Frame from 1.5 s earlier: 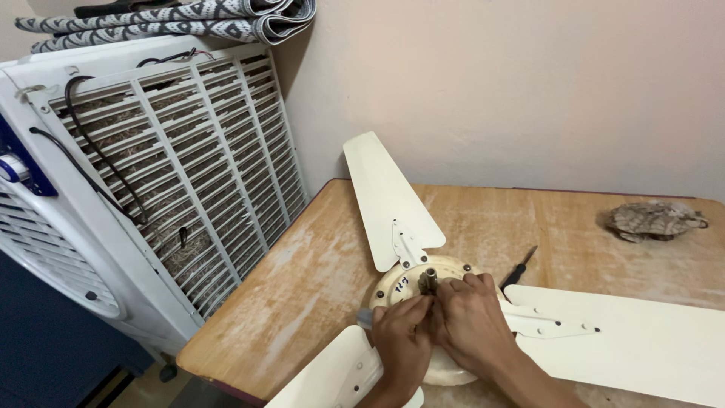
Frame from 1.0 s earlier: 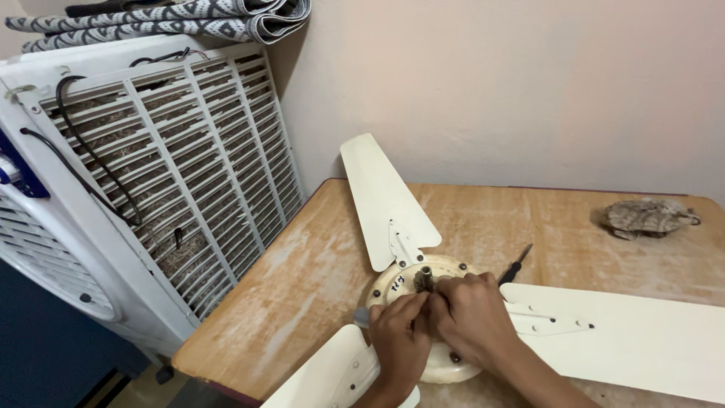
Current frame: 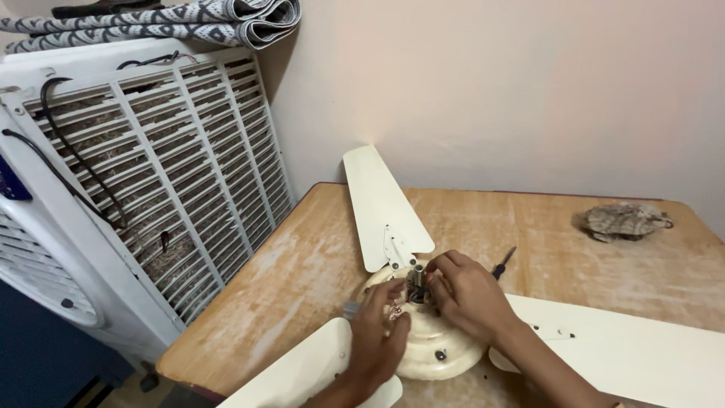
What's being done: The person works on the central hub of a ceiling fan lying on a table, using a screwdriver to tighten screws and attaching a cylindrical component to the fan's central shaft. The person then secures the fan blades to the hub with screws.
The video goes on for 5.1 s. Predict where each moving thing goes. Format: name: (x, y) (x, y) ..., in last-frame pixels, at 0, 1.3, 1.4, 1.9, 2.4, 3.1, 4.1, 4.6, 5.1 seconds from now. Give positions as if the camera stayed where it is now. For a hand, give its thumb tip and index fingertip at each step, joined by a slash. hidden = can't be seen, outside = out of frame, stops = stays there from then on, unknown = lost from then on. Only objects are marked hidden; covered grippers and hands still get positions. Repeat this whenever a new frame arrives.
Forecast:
silver cylindrical capacitor: (352, 309) (373, 286) (380, 285) (439, 266) (435, 267) (428, 285) (433, 286) (401, 276) (392, 249)
left hand: (403, 317)/(402, 282) (381, 305)/(373, 258) (390, 304)/(381, 254) (457, 246)/(446, 217) (433, 290)/(414, 266) (433, 298)/(412, 281) (443, 309)/(419, 284) (399, 293)/(386, 281) (387, 258)/(378, 249)
right hand: (434, 276)/(433, 272) (406, 314)/(403, 272) (400, 318)/(399, 272) (434, 276)/(436, 233) (440, 265)/(436, 258) (449, 295)/(442, 277) (421, 302)/(421, 273) (431, 269)/(422, 254) (442, 283)/(436, 274)

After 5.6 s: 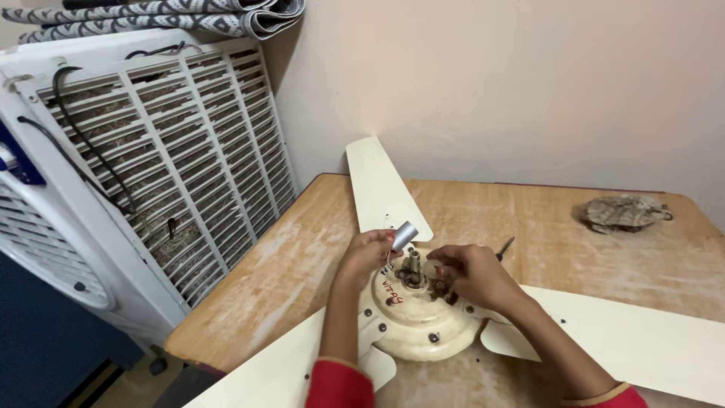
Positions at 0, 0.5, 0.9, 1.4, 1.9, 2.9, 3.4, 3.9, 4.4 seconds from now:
silver cylindrical capacitor: (402, 236) (425, 254) (432, 261) (445, 243) (436, 265) (433, 268) (428, 272) (425, 281) (414, 282)
left hand: (391, 238)/(395, 235) (416, 248)/(427, 246) (426, 236)/(434, 233) (425, 279)/(430, 269) (420, 288)/(425, 272) (418, 293)/(417, 273) (416, 288)/(414, 274) (401, 294)/(407, 277) (377, 295)/(403, 274)
right hand: (445, 274)/(435, 260) (446, 252)/(441, 236) (440, 266)/(438, 245) (455, 263)/(445, 232) (450, 259)/(433, 264) (436, 266)/(432, 261) (431, 275)/(427, 265) (433, 292)/(428, 273) (417, 294)/(430, 276)

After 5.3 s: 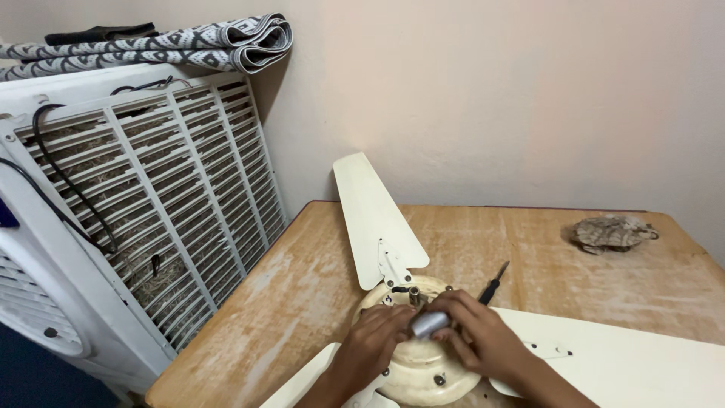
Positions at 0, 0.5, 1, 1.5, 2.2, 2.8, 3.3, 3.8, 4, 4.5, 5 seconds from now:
left hand: (401, 336)/(409, 311) (405, 338)/(411, 308) (408, 345)/(427, 319) (404, 338)/(411, 309) (408, 333)/(415, 314) (411, 338)/(412, 316) (410, 333)/(416, 317) (414, 337)/(416, 318) (411, 336)/(416, 317) (421, 341)/(416, 315) (418, 340)/(414, 314)
right hand: (439, 335)/(430, 311) (431, 342)/(440, 321) (427, 345)/(437, 330) (446, 347)/(441, 325) (441, 346)/(440, 318) (448, 346)/(436, 322) (441, 342)/(437, 312) (441, 341)/(431, 313) (439, 340)/(429, 310) (436, 339)/(434, 311) (438, 337)/(436, 308)

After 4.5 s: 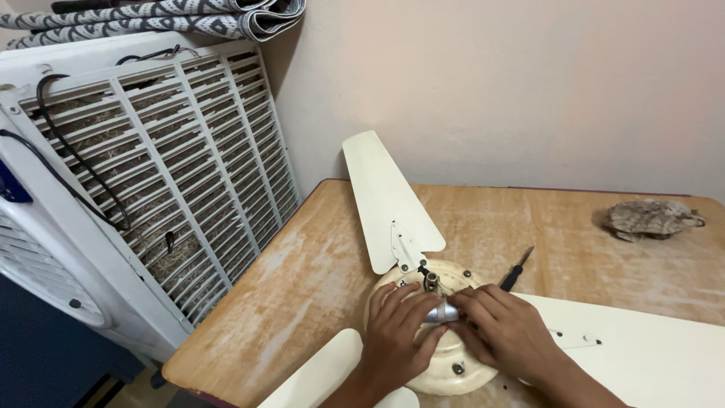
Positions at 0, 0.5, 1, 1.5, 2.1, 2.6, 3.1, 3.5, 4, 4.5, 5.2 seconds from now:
black-handled screwdriver: (515, 271) (515, 271) (515, 271) (515, 271) (515, 271) (515, 271) (515, 271) (515, 271) (515, 271) (515, 271) (502, 286)
left hand: (441, 327)/(437, 300) (438, 325)/(435, 299) (421, 323)/(430, 294) (424, 328)/(431, 302) (435, 323)/(434, 304) (434, 323)/(436, 301) (435, 325)/(437, 295) (432, 320)/(434, 302) (438, 328)/(435, 296) (444, 341)/(439, 302) (429, 289)/(420, 267)
right hand: (458, 326)/(456, 297) (460, 324)/(458, 294) (459, 323)/(454, 291) (463, 320)/(458, 287) (467, 320)/(457, 288) (462, 319)/(457, 287) (459, 321)/(455, 288) (469, 326)/(453, 290) (458, 324)/(454, 290) (534, 301)/(530, 288) (515, 280)/(505, 274)

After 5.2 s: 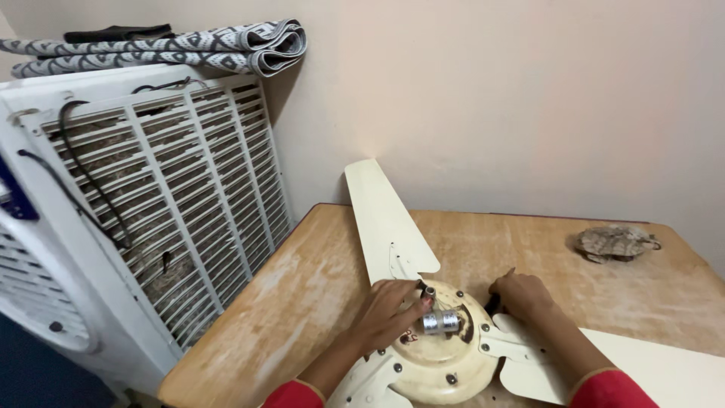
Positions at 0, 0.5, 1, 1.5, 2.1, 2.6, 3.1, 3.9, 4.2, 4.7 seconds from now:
black-handled screwdriver: (493, 303) (504, 263) (484, 302) (498, 285) (526, 279) (535, 282) (404, 301) (382, 308) stops
cream three-blade ceiling fan: (431, 341) (431, 338) (436, 342) (436, 344) (441, 343) (441, 343) (425, 343) (415, 337) stops
left hand: (428, 301)/(418, 281) (414, 283)/(415, 279) (411, 308)/(415, 283) (411, 305)/(415, 288) (455, 212)/(466, 212) (510, 399)/(509, 381) (399, 385)/(372, 365) stops
right hand: (505, 297)/(496, 292) (499, 267)/(510, 256) (466, 305)/(475, 304) (484, 294)/(486, 281) (518, 268)/(514, 269) (537, 268)/(533, 268) (397, 294)/(398, 286) (380, 306)/(379, 286) (379, 310)/(377, 290) (374, 311)/(373, 291)

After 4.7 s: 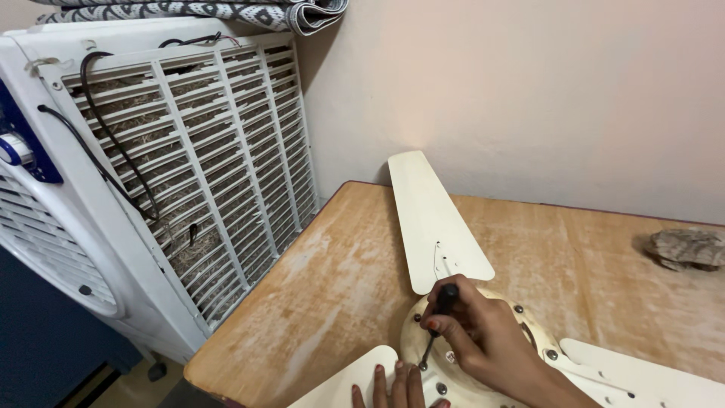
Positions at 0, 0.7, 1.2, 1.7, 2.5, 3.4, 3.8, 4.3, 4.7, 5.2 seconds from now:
black-handled screwdriver: (438, 317) (424, 323) (413, 309) (421, 317) (414, 317) (453, 351) stops
cream three-blade ceiling fan: (476, 355) (476, 355) (490, 359) (485, 365) (491, 373) stops
left hand: (442, 398)/(410, 369) (428, 381)/(409, 361) (428, 370)/(418, 357) (421, 360)/(420, 352) (416, 370)/(418, 361) (441, 407)/(416, 360) (441, 404)/(419, 367) (443, 406)/(421, 369) outside/(420, 373) (449, 406)/(429, 372)
right hand: (432, 321)/(430, 297) (419, 329)/(418, 315) (407, 324)/(408, 307) (415, 318)/(409, 311) (417, 325)/(405, 305) (456, 347)/(444, 341) (460, 352)/(444, 344) (465, 348)/(452, 346) (468, 349)/(455, 345) (465, 351)/(450, 348)

